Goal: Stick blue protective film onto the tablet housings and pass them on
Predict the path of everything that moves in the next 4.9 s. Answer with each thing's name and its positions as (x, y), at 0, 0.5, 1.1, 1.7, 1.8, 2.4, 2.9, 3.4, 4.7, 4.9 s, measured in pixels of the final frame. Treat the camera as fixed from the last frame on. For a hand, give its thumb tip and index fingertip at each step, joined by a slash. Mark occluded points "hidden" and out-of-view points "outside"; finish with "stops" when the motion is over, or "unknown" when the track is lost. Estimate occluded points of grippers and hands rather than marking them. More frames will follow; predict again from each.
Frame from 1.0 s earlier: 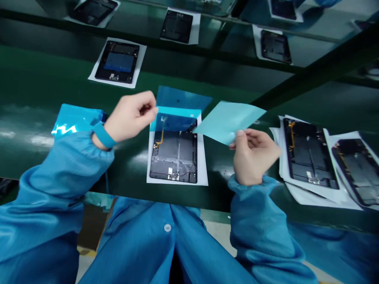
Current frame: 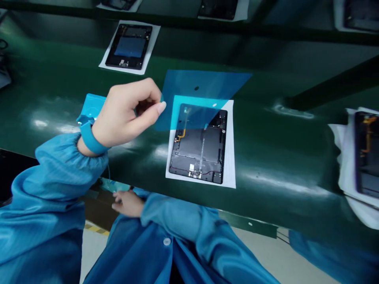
blue protective film: (200, 99) (186, 116) (206, 123) (212, 130) (209, 130) (209, 136) (208, 137) (209, 136) (206, 138) (205, 136)
left hand: (170, 107)/(153, 114) (189, 118)/(180, 131) (195, 120)/(186, 109) (172, 155)/(163, 160) (173, 157)/(166, 162) (177, 153)/(178, 151) stops
right hand: (107, 214)/(112, 211) (191, 130)/(193, 131) (219, 127)/(217, 127) (226, 133)/(230, 136) (221, 135)/(226, 137) (220, 143)/(225, 143) stops

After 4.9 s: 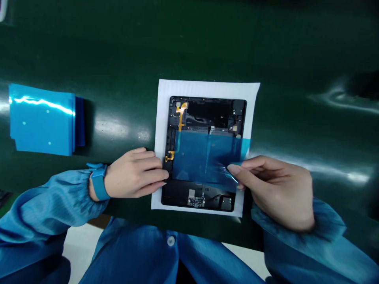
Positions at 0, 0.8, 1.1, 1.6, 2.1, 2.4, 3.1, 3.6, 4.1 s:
black tablet housing on white sheet: (203, 154) (203, 154) (203, 154) (203, 154) (203, 154) (203, 154) (203, 154) (203, 154) (193, 148)
blue protective film: (207, 159) (208, 157) (213, 158) (216, 166) (207, 169) (207, 167) (203, 169) (205, 169) (199, 158)
left hand: (165, 182)/(167, 177) (165, 181)/(168, 174) (169, 176)/(177, 159) (203, 176)/(214, 162) (166, 125)/(176, 116) (168, 126)/(177, 117) (170, 126)/(176, 116) (168, 127)/(175, 111) (196, 95)/(192, 88)
right hand: (227, 167)/(233, 168) (226, 167)/(233, 167) (229, 169)/(236, 167) (282, 156)/(263, 167) (185, 186)/(178, 162) (179, 185)/(177, 157) (209, 178)/(216, 151) (234, 221)/(225, 188) (243, 174)/(245, 159)

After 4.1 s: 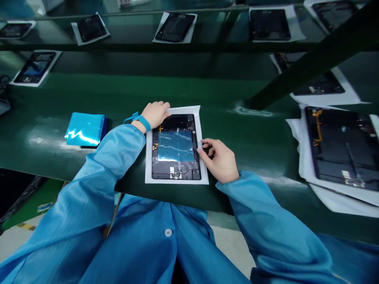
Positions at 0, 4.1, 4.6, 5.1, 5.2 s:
black tablet housing on white sheet: (176, 148) (144, 32) stops
blue protective film: (176, 146) (145, 32) stops
black tablet housing on white sheet: (309, 73) (309, 73) (246, 51) (207, 60) (204, 68)
left hand: (169, 113)/(168, 111) (172, 135)/(170, 140) (175, 138)/(167, 139) (186, 89)/(169, 104) (183, 100)/(165, 111)
right hand: (200, 150)/(200, 142) (170, 124)/(172, 119) (211, 90)/(220, 81) (168, 111)/(167, 113) (165, 121)/(164, 122)

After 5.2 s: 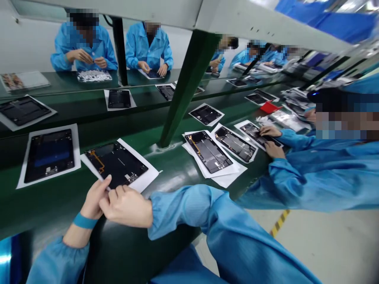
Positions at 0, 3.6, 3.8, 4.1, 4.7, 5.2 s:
black tablet housing on white sheet: (116, 164) (127, 203) stops
blue protective film: hidden (50, 269) (82, 232) (101, 216) (135, 203) (134, 203)
left hand: (115, 175)/(104, 188) (34, 278)/(42, 277) (90, 244)/(89, 261) (100, 220)/(86, 202) (109, 234)/(109, 235) (111, 240)/(112, 243)
right hand: (106, 202)/(107, 200) outside (90, 256)/(96, 239) (108, 221)/(110, 217) (140, 196)/(144, 196) (137, 198)/(141, 196)

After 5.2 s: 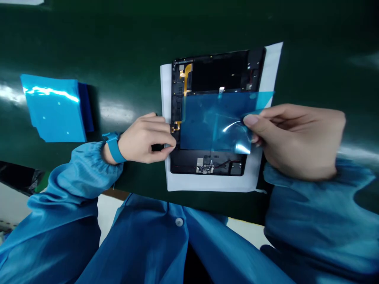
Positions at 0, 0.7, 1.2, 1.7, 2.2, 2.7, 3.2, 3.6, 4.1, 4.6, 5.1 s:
blue protective film: (222, 122) (224, 125) (223, 125) (222, 125) (219, 125) (216, 126) (215, 123) (214, 122) (220, 115) (221, 114) (215, 112)
left hand: (173, 147)/(171, 149) (173, 147)/(173, 148) (173, 147)/(173, 149) (173, 146)/(173, 148) (173, 147)/(173, 148) (172, 146)/(172, 148) (171, 145)/(171, 149) (171, 146)/(171, 148) (177, 138)/(183, 129) (215, 128)/(229, 110) (166, 81)/(179, 64)
right hand: (241, 117)/(245, 119) (241, 122)/(248, 119) (241, 122)/(247, 119) (239, 122)/(246, 120) (238, 120)/(242, 118) (235, 119)/(239, 119) (235, 119)/(238, 119) (234, 119)/(240, 116) (248, 106)/(248, 106) (296, 78)/(285, 93) (197, 141)/(188, 120)

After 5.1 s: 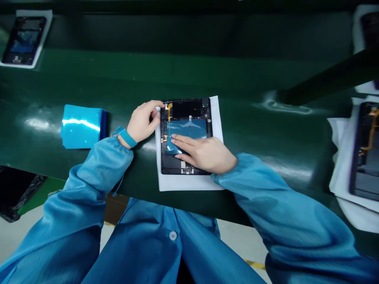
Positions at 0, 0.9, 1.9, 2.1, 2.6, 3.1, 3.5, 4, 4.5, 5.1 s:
black tablet housing on white sheet: (187, 136) (187, 136) (187, 141) (189, 143) (186, 144) (156, 98) (178, 20) (153, 32) stops
blue protective film: (187, 135) (181, 136) (189, 143) (190, 145) (185, 144) (151, 100) (176, 12) (155, 33) stops
black tablet housing on white sheet: (372, 43) (372, 43) (372, 43) (372, 43) (372, 43) (372, 43) (372, 43) (372, 43) (294, 37) (249, 21)
left hand: (157, 116)/(165, 108) (160, 119)/(166, 113) (180, 102)/(181, 99) (177, 104)/(181, 100) (171, 107)/(179, 105) (153, 66)/(152, 61) (158, 100)/(156, 94) (161, 103)/(160, 97) (160, 105)/(161, 97) (193, 71)/(194, 86)
right hand: (177, 153)/(172, 140) (186, 161)/(187, 142) (213, 141)/(218, 128) (213, 141)/(217, 129) (215, 143)/(221, 128) (203, 129)/(208, 137) (207, 50)/(206, 65) (229, 69)/(241, 56) (262, 66)/(273, 58) (221, 59)/(215, 60)

